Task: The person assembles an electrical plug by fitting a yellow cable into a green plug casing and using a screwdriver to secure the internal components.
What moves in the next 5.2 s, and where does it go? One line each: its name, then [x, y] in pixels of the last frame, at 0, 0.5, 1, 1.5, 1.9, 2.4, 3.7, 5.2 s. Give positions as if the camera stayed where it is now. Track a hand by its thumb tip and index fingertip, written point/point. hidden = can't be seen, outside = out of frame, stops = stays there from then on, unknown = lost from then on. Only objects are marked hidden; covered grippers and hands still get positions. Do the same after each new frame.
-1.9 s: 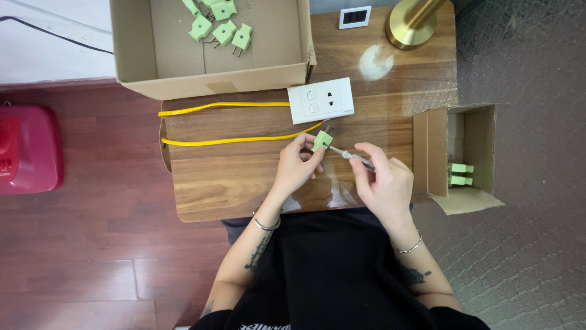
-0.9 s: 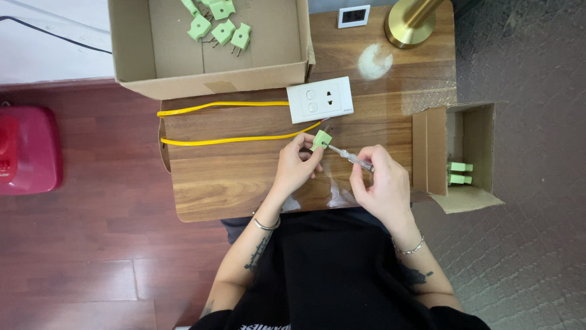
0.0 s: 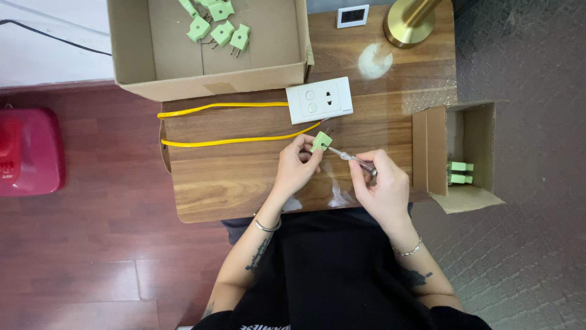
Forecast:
clear-handled screwdriver: [351, 159] [351, 159] [348, 159] [348, 158] [347, 159] [356, 153] [369, 116] [372, 118]
left hand: [319, 150]/[320, 145] [319, 150]/[319, 146] [319, 152]/[319, 147] [317, 152]/[318, 147] [317, 152]/[317, 147] [318, 149]/[318, 143] [321, 148]/[319, 143] [460, 152]/[473, 150]
right hand: [350, 161]/[358, 160] [354, 162]/[355, 159] [348, 165]/[352, 161] [347, 161]/[355, 161] [346, 158]/[358, 165] [358, 153]/[362, 155] [365, 128]/[375, 122] [370, 129]/[375, 121]

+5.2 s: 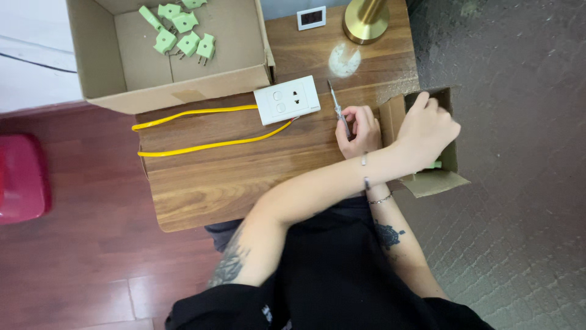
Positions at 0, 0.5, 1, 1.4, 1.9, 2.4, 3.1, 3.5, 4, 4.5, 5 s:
green two-pin plug: [206, 47] [211, 46] [215, 45] [226, 26] [269, 107] [294, 145] [293, 143] [297, 144] stops
left hand: [427, 138]/[438, 135] [222, 20]/[221, 15] [210, 52]/[198, 42] [219, 38]/[221, 16] [261, 121]/[260, 100] [296, 157]/[287, 137] [286, 156]/[301, 147] [297, 155]/[296, 135] [298, 154]/[295, 137] stops

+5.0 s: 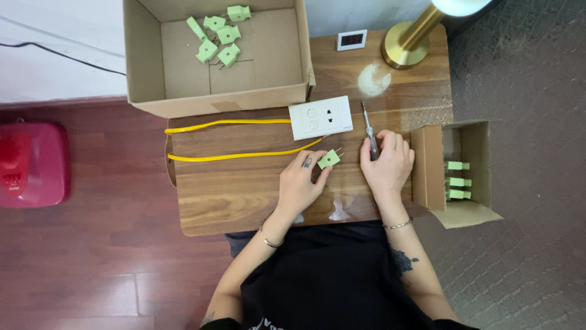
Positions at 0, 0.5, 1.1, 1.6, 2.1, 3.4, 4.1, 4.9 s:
clear-handled screwdriver: [369, 131] [373, 144] [351, 152] [346, 150] [339, 153] [340, 148] [335, 159] [339, 154]
right hand: [367, 142]/[378, 139] [370, 149]/[381, 151] [334, 153]/[347, 152] [330, 150]/[346, 153] [325, 154]/[335, 151] [324, 148]/[337, 150] [326, 158]/[321, 156] [336, 156]/[324, 147]

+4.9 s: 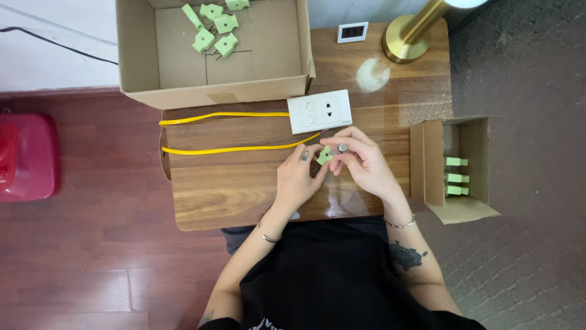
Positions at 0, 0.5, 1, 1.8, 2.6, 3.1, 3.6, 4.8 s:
right hand: [337, 150]/[324, 141] [325, 155]/[329, 147] [323, 159]/[331, 148] [319, 164]/[330, 151] [321, 161]/[324, 149] [323, 169]/[331, 147] [331, 155]/[322, 139] [327, 158]/[323, 150]

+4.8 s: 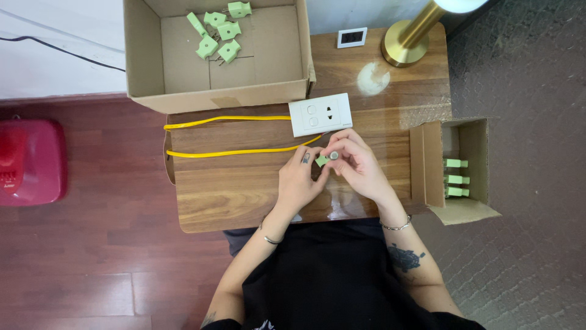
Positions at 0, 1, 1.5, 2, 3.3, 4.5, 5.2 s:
clear-handled screwdriver: [332, 156] [336, 150] [335, 155] [345, 155] [380, 120] stops
right hand: [327, 159]/[324, 152] [335, 154]/[326, 136] [326, 159]/[331, 149] [335, 159]/[341, 148] [376, 141]/[378, 136] [352, 150]/[348, 147] [339, 164]/[337, 157]

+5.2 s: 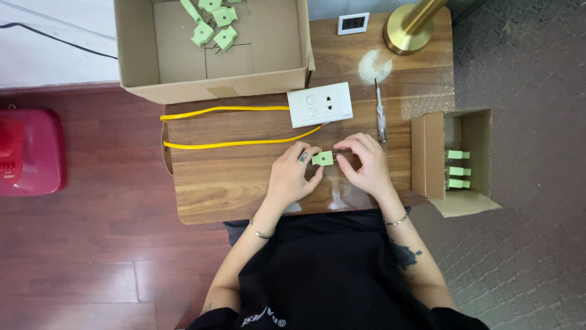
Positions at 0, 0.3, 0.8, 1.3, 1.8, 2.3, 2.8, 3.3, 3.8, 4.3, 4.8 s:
right hand: [337, 155]/[336, 148] [329, 168]/[330, 152] [329, 168]/[328, 153] [337, 151]/[338, 136] [339, 145]/[334, 137] [339, 146]/[331, 140] [335, 146]/[327, 143] [340, 143]/[330, 138] [338, 145]/[331, 140] [344, 143]/[338, 139] [338, 155]/[337, 155]

